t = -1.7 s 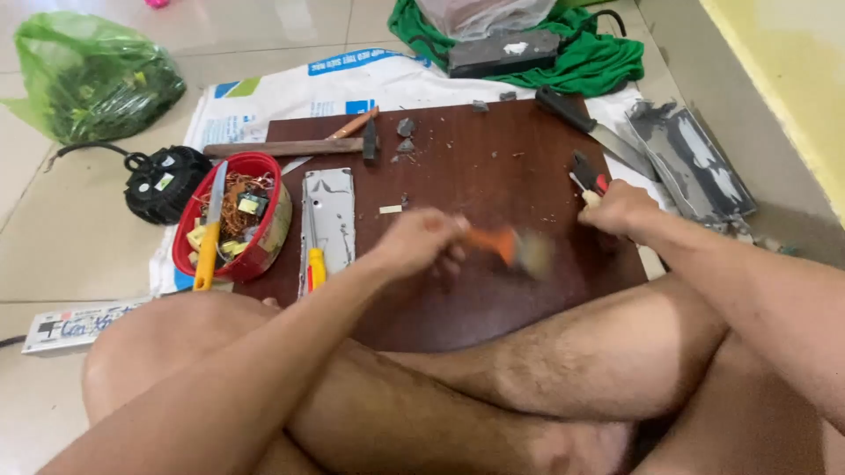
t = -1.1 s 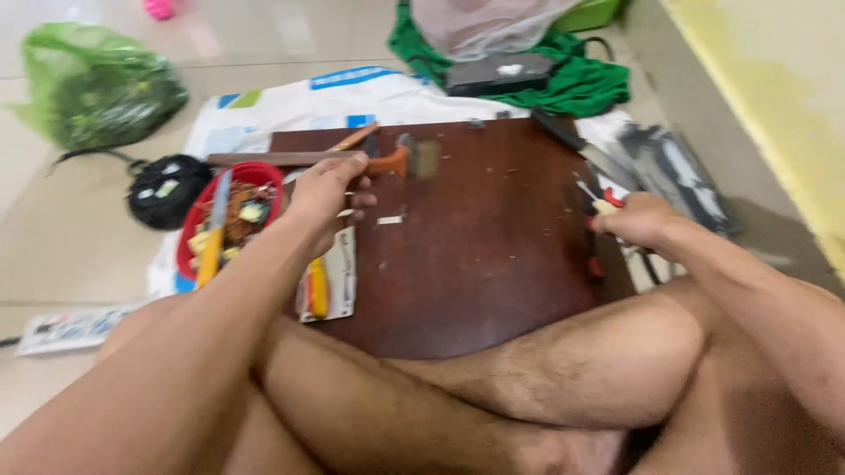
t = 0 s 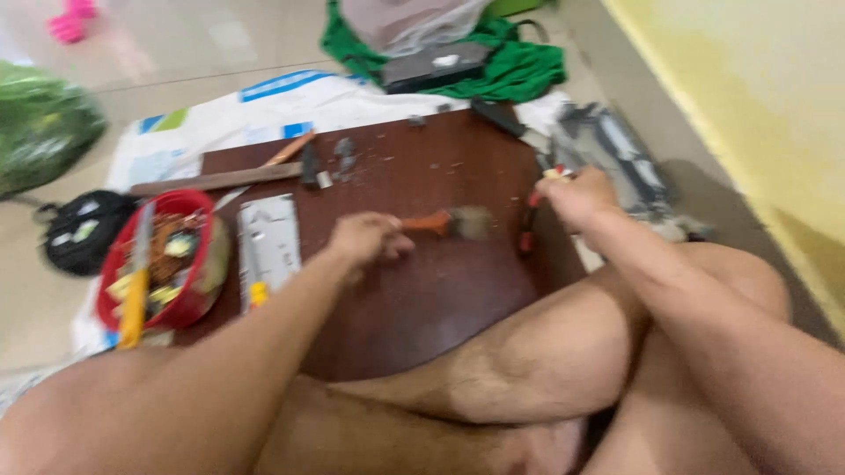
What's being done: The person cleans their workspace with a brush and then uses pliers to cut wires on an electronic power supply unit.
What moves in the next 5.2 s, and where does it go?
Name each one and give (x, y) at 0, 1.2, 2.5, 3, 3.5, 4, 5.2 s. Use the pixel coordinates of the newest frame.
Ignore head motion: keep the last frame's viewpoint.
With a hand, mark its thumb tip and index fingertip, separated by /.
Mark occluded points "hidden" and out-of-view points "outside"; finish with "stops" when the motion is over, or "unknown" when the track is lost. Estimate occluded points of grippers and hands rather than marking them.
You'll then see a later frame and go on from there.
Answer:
orange-handled paintbrush: (444, 223) (376, 222) (474, 200) (505, 198) stops
cream-handled screwdriver: (554, 175) (504, 193) hidden (463, 246) (463, 246) (463, 246) (540, 210)
silver power supply with black cables: outside outside outside outside outside outside (391, 217)
left hand: (393, 224)/(396, 224) (299, 246)/(303, 243) (161, 246)/(182, 235) (1, 397)/(28, 407) (68, 356)/(25, 434) outside (431, 243)/(374, 239)
right hand: (541, 193)/(558, 196) (501, 211)/(516, 193) (426, 246)/(450, 216) (327, 269)/(337, 241) (327, 288)/(334, 263) (334, 292)/(342, 273) (532, 215)/(541, 205)

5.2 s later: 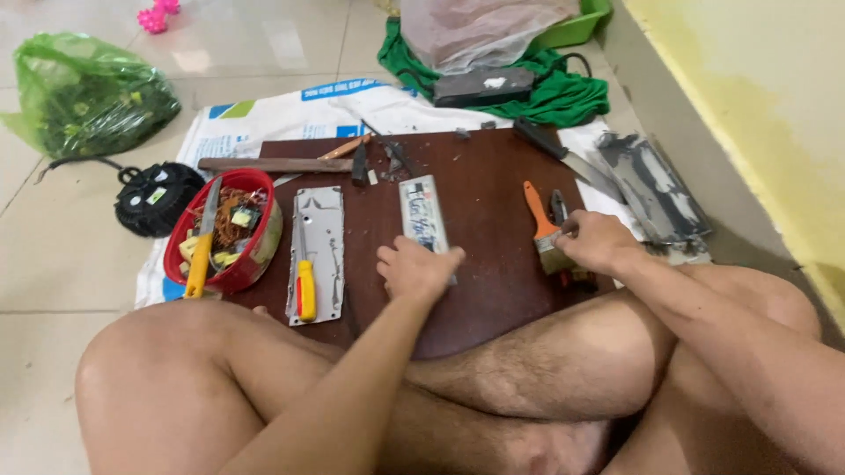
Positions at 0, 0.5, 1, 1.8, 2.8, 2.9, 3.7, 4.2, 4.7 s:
cream-handled screwdriver: (568, 235) (566, 242) (444, 302) (340, 275) (338, 272) (340, 274) (363, 285) (382, 275) (378, 273)
silver power supply with black cables: (425, 227) (438, 246) (419, 245) (428, 256) (444, 244) (444, 258) (438, 274) stops
left hand: (461, 254)/(406, 246) (473, 300)/(416, 274) (438, 246)/(440, 265) (375, 278)/(367, 266) (358, 279)/(357, 280) (357, 277)/(357, 276) (372, 285)/(381, 273) (382, 275)/(382, 276) (366, 270)/(378, 265)
right hand: (559, 240)/(567, 232) (561, 253)/(580, 247) (438, 286)/(452, 280) (417, 297)/(461, 260) (457, 285)/(472, 254) (473, 295)/(475, 264) (427, 294)/(444, 273) stops

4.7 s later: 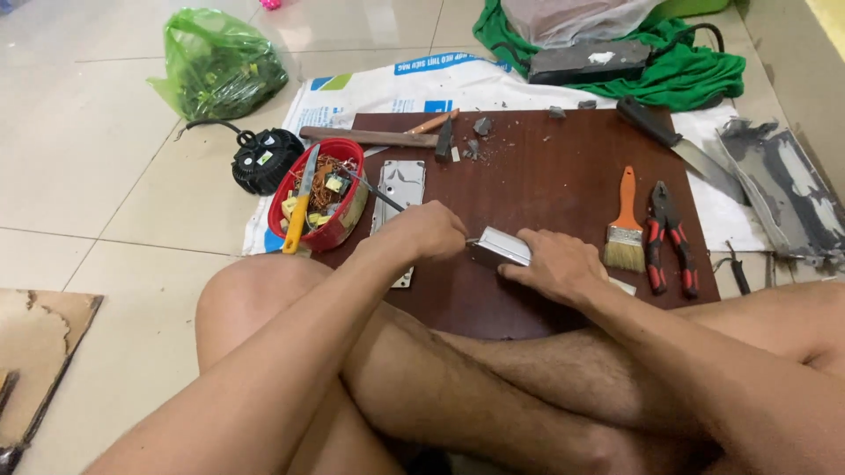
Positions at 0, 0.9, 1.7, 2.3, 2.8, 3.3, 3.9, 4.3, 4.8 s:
cream-handled screwdriver: (470, 241) hidden (442, 236) (438, 243) (432, 256) (481, 244) hidden hidden hidden
silver power supply with black cables: (523, 252) (529, 252) (527, 258) (528, 231) (536, 240) (543, 250) (546, 256) (562, 259) (561, 264)
left hand: (455, 240)/(465, 238) (486, 252)/(482, 257) (441, 240)/(442, 236) (437, 254)/(440, 248) (430, 265)/(437, 251) (468, 254)/(471, 253) (490, 283)/(484, 272) (477, 255)/(469, 255) (493, 250)/(486, 248)
right hand: (507, 269)/(523, 251) (514, 268)/(535, 253) (511, 273)/(505, 247) (520, 227)/(538, 181) (572, 275)/(566, 237) (504, 267)/(517, 248) (504, 263)/(522, 248) (504, 267)/(528, 250) (513, 273)/(533, 254)

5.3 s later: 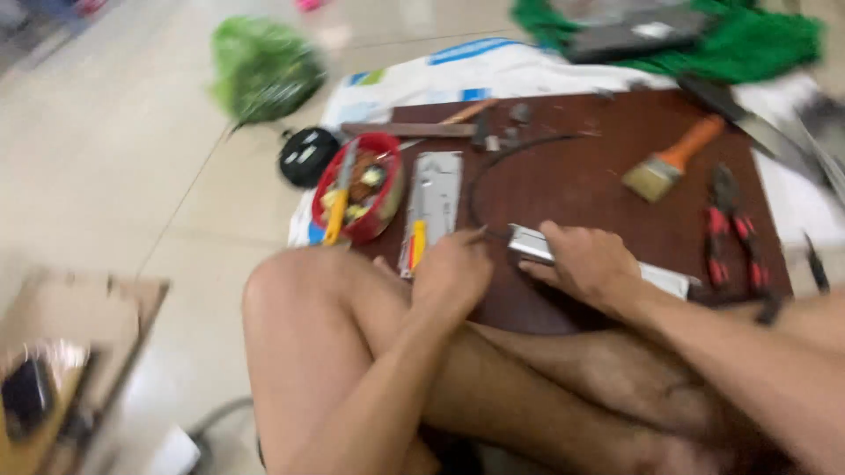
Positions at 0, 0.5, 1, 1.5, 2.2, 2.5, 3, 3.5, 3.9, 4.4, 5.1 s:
cream-handled screwdriver: (475, 234) hidden hidden hidden hidden (493, 242) (480, 254) (486, 264) (468, 246) (473, 254) (498, 252)
silver power supply with black cables: (588, 261) (587, 261) (585, 256) (590, 262) (586, 258) (579, 266) (549, 239) (546, 245) (556, 222) (541, 277) (564, 265)
left hand: (475, 249)/(481, 251) (495, 256)/(490, 253) (514, 263)/(513, 269) (505, 227)/(496, 235) (507, 256)/(503, 253) (478, 252)/(489, 244) (469, 263)/(483, 255) (480, 273)/(485, 267) (465, 252)/(469, 248) (467, 260)/(477, 253) (484, 266)/(492, 261)
right hand: (535, 269)/(559, 248) (520, 269)/(550, 249) (544, 260)/(557, 248) (529, 262)/(558, 252) (535, 267)/(555, 246) (521, 274)/(543, 248) (535, 277)/(529, 267) (525, 240)/(583, 210) (541, 242)/(572, 215) (525, 301)/(535, 270) (513, 276)/(533, 252)

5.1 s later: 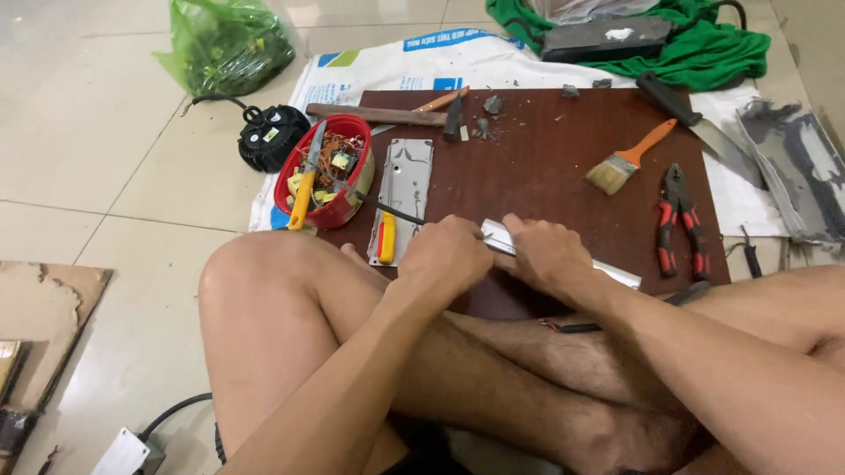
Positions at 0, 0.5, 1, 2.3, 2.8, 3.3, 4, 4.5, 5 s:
cream-handled screwdriver: (486, 236) hidden hidden (497, 225) (489, 230) hidden hidden hidden (460, 202)
silver power supply with black cables: (548, 252) (555, 256) (540, 240) (522, 234) (546, 247) (549, 248) (550, 245) (559, 249) (558, 255)
left hand: (472, 249)/(479, 246) (479, 244)/(472, 249) (519, 245)/(510, 253) (488, 245)/(499, 235) (474, 243)/(492, 236) (490, 220)/(484, 225) (505, 243)/(510, 243) (523, 217)/(505, 226) (458, 203)/(461, 195)
right hand: (498, 262)/(518, 239) (506, 262)/(525, 242) (527, 245)/(535, 233) (518, 252)/(539, 236) (516, 254)/(540, 240) (521, 252)/(544, 242) (526, 254)/(550, 238) (532, 250)/(549, 239) (521, 256)/(538, 238)

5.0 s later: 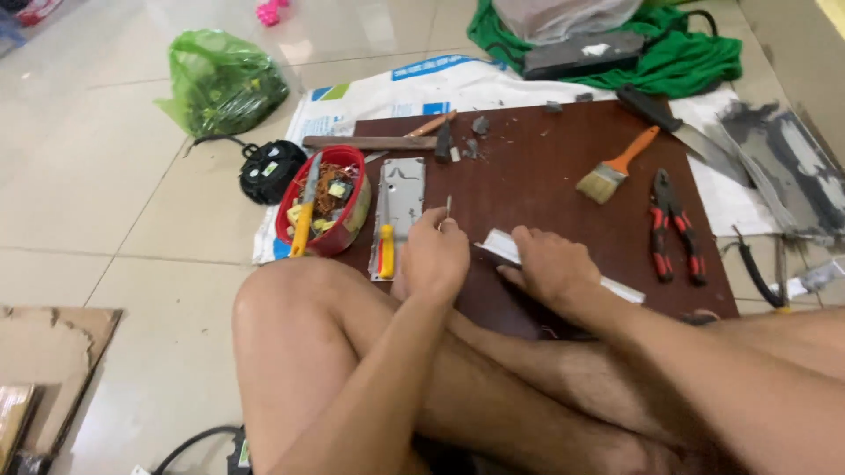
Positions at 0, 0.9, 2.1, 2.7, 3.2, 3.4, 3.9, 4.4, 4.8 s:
cream-handled screwdriver: (446, 222) (448, 237) (460, 265) hidden hidden hidden hidden hidden hidden
silver power supply with black cables: (548, 265) (551, 245) (539, 257) (560, 271) (513, 264) (512, 263) (513, 264) (512, 263) (514, 252)
left hand: (444, 224)/(447, 215) (442, 245)/(446, 236) (445, 275)/(460, 267) (465, 277)/(472, 277) (457, 277)/(470, 273) (466, 273)/(476, 270) (499, 299)/(494, 289) (492, 287)/(497, 278) (506, 262)/(498, 273)
right hand: (511, 269)/(526, 250) (568, 280)/(529, 272) (496, 273)/(505, 253) (508, 280)/(522, 260) (494, 285)/(519, 253) (500, 289)/(517, 254) (513, 288)/(518, 252) (516, 281)/(523, 253) (519, 272)/(529, 256)

